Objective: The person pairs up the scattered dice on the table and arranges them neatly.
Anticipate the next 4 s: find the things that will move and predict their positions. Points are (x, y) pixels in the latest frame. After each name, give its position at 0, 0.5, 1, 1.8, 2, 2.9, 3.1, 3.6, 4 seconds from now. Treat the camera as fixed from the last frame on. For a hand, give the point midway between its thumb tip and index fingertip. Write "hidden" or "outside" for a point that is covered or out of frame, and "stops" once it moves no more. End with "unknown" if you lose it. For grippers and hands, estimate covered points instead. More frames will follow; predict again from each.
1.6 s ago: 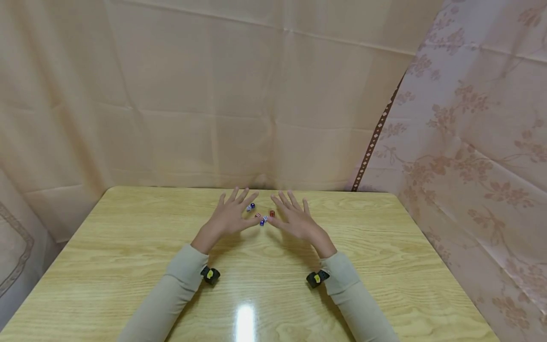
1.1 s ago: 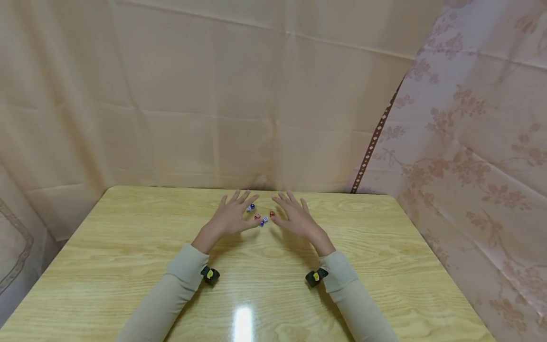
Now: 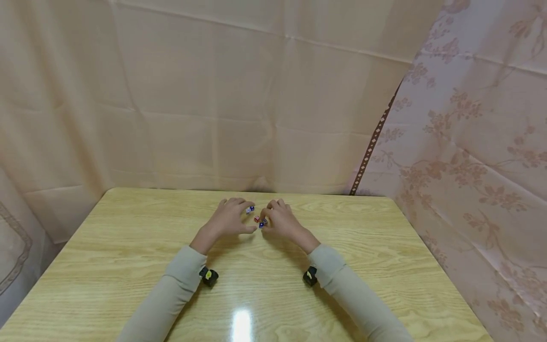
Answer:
blue die: (262, 225) (262, 225) (263, 229) (268, 240) (268, 245) stops
left hand: (257, 216) (256, 219) (256, 221) (260, 224) (261, 224) (263, 233) (260, 224) (256, 208) (255, 201)
right hand: (263, 225) (262, 227) (264, 230) (269, 244) (268, 247) stops

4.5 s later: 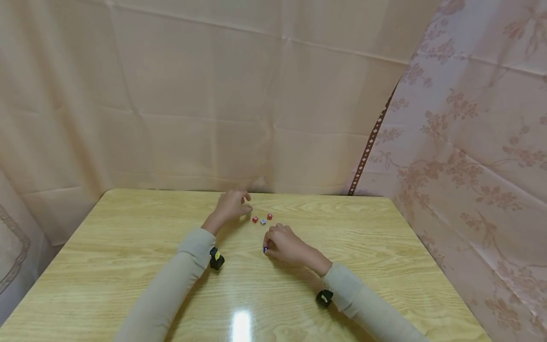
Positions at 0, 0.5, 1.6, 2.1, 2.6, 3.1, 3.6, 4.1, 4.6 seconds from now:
blue die: hidden (250, 207) (251, 207) (251, 207) (251, 216) (255, 235) (256, 246) (260, 249) (262, 248)
left hand: (251, 204) (251, 207) (250, 208) (251, 210) (251, 218) (254, 237) (256, 247) (260, 250) (260, 250)

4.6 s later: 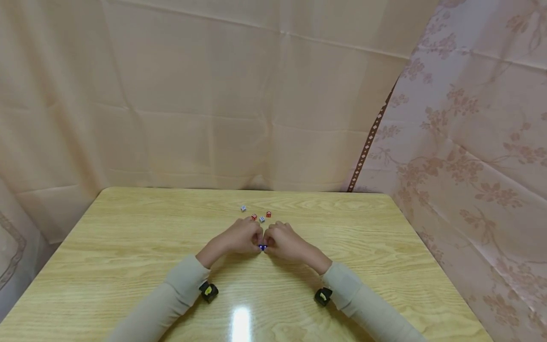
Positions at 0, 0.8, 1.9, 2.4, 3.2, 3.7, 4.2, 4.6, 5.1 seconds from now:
red die: (268, 214) (268, 214) (268, 214) (268, 214) (269, 214) (268, 214) (270, 214) (276, 216) (278, 222)
right hand: (266, 249) (265, 249) (268, 225) (272, 212) (272, 215) (271, 216) (272, 216) (278, 219) (282, 224)

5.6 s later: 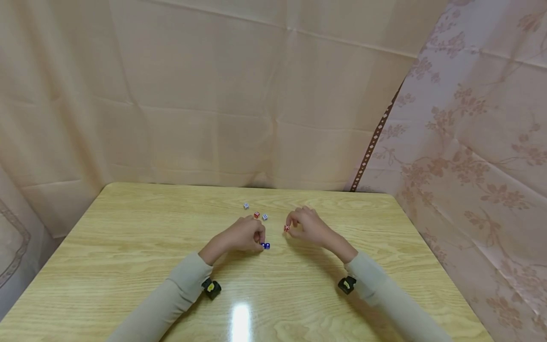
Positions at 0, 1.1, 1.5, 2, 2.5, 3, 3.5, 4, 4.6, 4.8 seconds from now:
red die: (286, 228) (284, 244) (286, 245) (284, 245) (287, 246) stops
left hand: (263, 247) (263, 248) (263, 248) (263, 248) (263, 248) (263, 248) (262, 248) (264, 245) (257, 217) (255, 213)
right hand: (289, 230) (287, 246) (287, 247) (285, 247) (288, 248) stops

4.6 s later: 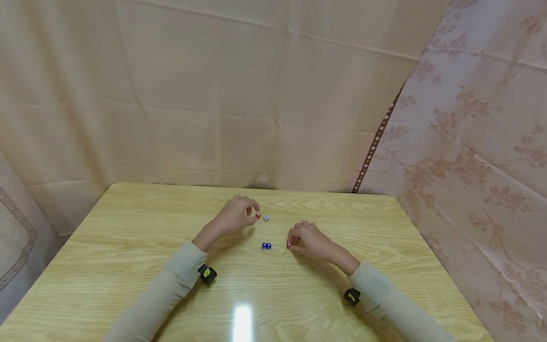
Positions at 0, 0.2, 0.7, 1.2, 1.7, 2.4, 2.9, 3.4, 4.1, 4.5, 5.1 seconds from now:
red die: (258, 216) (258, 216) (258, 216) (259, 216) (259, 216) (270, 226) (278, 242) stops
left hand: (258, 217) (257, 213) (259, 214) (259, 217) (259, 218) (270, 229) (278, 244) stops

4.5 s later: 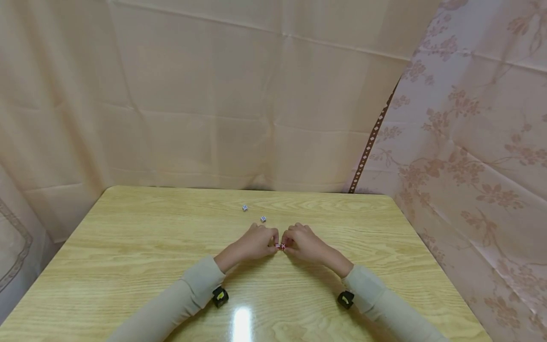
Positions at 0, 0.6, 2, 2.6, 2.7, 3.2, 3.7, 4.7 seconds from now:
right hand: (284, 250) (283, 249) (284, 249) (286, 236) (285, 229) (274, 215) (267, 216) (265, 221)

